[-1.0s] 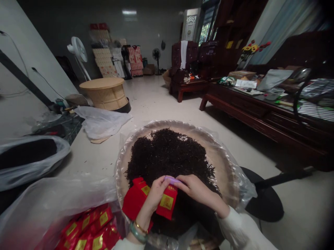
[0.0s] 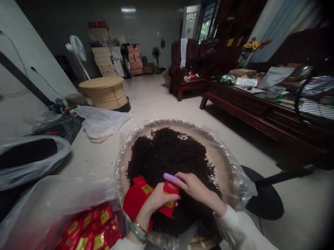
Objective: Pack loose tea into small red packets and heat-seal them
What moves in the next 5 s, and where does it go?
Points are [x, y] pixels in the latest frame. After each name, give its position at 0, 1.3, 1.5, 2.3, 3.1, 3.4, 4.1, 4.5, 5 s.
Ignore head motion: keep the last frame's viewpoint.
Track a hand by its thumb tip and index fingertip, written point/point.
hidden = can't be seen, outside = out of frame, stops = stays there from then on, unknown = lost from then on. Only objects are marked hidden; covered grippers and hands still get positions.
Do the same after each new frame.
purple heat sealer: [175, 180] [194, 180] stops
red packet with gold label: [146, 189] [146, 189] [146, 189] [146, 193] [160, 205] [152, 215] [163, 185] [163, 185] [152, 184]
left hand: [181, 197]/[178, 193] [172, 180]/[171, 185] [169, 179]/[169, 187] [138, 182]/[138, 181] [158, 183]/[159, 188] [166, 189]/[169, 193] [161, 188]/[162, 174] [161, 191]/[164, 175] [154, 186]/[156, 174]
right hand: [173, 180]/[175, 186] [171, 182]/[175, 191] [171, 183]/[175, 193] [168, 181]/[165, 178] [161, 189]/[157, 181] [162, 200]/[163, 200] [166, 182]/[159, 183] [161, 198]/[157, 191] [159, 190]/[154, 187]

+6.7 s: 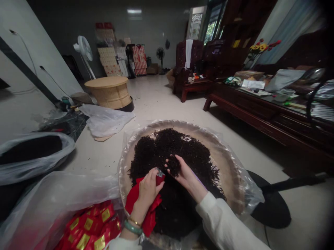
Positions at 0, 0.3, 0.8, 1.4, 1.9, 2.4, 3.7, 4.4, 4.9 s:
red packet with gold label: [158, 178] [160, 179] [160, 180] [159, 181] [151, 180] [157, 180] [171, 181] [168, 185] [169, 185]
handful of dark tea leaves: [174, 165] [168, 166] [163, 171] hidden hidden hidden hidden hidden hidden
left hand: [160, 181]/[159, 170] [161, 182]/[160, 171] [160, 183]/[159, 171] [161, 182]/[158, 171] [153, 178]/[147, 169] [157, 181]/[155, 171] [171, 192]/[169, 188] [175, 193]/[171, 187] [176, 187]/[171, 179]
right hand: [173, 155]/[170, 158] [177, 152]/[169, 155] [165, 176]/[161, 176] [164, 180]/[156, 168] [165, 200]/[158, 186] [161, 173]/[156, 167] [171, 165]/[175, 174] [173, 190]/[175, 190] [177, 167]/[176, 167]

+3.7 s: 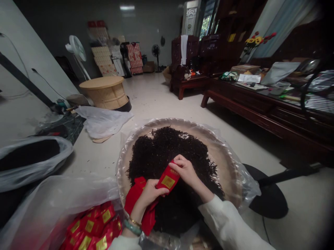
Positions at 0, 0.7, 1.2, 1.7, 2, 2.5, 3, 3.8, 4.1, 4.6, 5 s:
purple heat sealer: [194, 179] [194, 179] [194, 179] [194, 179] [194, 179] [191, 176] [189, 175] [177, 178] stops
red packet with gold label: [169, 180] [165, 184] [167, 184] [169, 187] [170, 188] [170, 190] [168, 188] [171, 194] [170, 196] [170, 196] [170, 200]
left hand: [169, 191]/[167, 187] [173, 191]/[169, 185] [173, 185]/[169, 178] [175, 189]/[172, 181] [177, 190]/[173, 182] [180, 189]/[175, 183] [176, 186]/[172, 182] [179, 193]/[175, 186] [179, 193]/[175, 186] [176, 185]/[172, 175] [179, 191]/[176, 185]
right hand: [167, 164]/[172, 172] [171, 188]/[172, 188] [173, 166]/[173, 166] [171, 164]/[174, 170] [166, 174]/[167, 169] [179, 168]/[180, 165] [187, 179]/[186, 171] [176, 182]/[172, 179] [176, 183]/[172, 178] [175, 181]/[173, 181] [175, 183]/[171, 181]

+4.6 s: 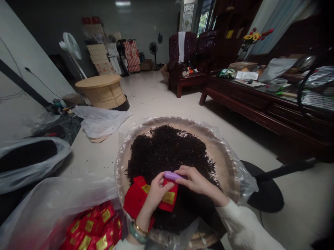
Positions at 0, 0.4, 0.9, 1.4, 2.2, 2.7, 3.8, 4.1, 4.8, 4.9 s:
purple heat sealer: [175, 177] [174, 179] [174, 179] [174, 180] [177, 167] [185, 174] [183, 173] [174, 177] [172, 179] [171, 179]
left hand: [174, 184]/[171, 174] [178, 190]/[175, 184] [169, 175]/[172, 175] [169, 176]/[172, 176] [166, 175]/[166, 176] [166, 175]/[164, 181] [171, 186]/[166, 181] [173, 189]/[167, 183] [167, 178]/[167, 176] [168, 180]/[166, 175]
right hand: [174, 180]/[172, 180] [173, 182]/[170, 180] [173, 182]/[168, 181] [172, 183]/[169, 183] [176, 170]/[174, 162] [168, 179]/[170, 185] [182, 179]/[178, 169] [173, 181]/[169, 176] [172, 183]/[166, 180] [171, 182]/[166, 179]

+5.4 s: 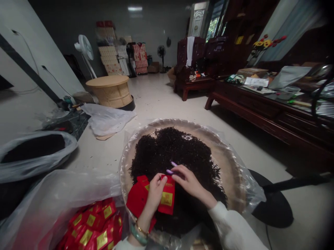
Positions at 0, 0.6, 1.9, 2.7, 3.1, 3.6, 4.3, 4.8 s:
purple heat sealer: [176, 171] [199, 182] stops
red packet with gold label: [166, 195] [126, 195] hidden hidden hidden hidden hidden hidden
red packet with gold label: [146, 187] [146, 187] [156, 192] [166, 188] [172, 186] [173, 191] [160, 182] [147, 174]
left hand: [168, 176]/[167, 179] [146, 179]/[144, 173] [146, 180]/[149, 182] [177, 201]/[174, 197] [162, 190]/[169, 178] [165, 196]/[173, 180] [156, 185]/[160, 173] [148, 175]/[145, 165]
right hand: [172, 174]/[171, 171] [163, 176]/[157, 172] [166, 183]/[160, 176] unknown

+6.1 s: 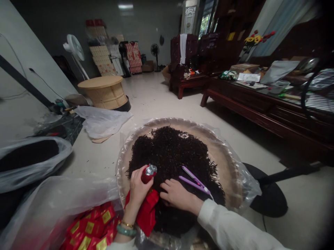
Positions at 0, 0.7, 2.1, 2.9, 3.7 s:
red packet with gold label: [148, 174] [162, 174] [158, 178] [163, 177] [168, 187]
handful of dark tea leaves: hidden [178, 160] [161, 170] hidden hidden
left hand: [149, 176]/[147, 165] [161, 179]/[161, 166] [161, 177]/[153, 163] [168, 180]/[156, 164] [175, 197]/[169, 183]
right hand: [164, 201]/[162, 196] [181, 148]/[179, 151] [165, 169]/[164, 173] [161, 171]/[162, 167] [165, 178]/[177, 182]

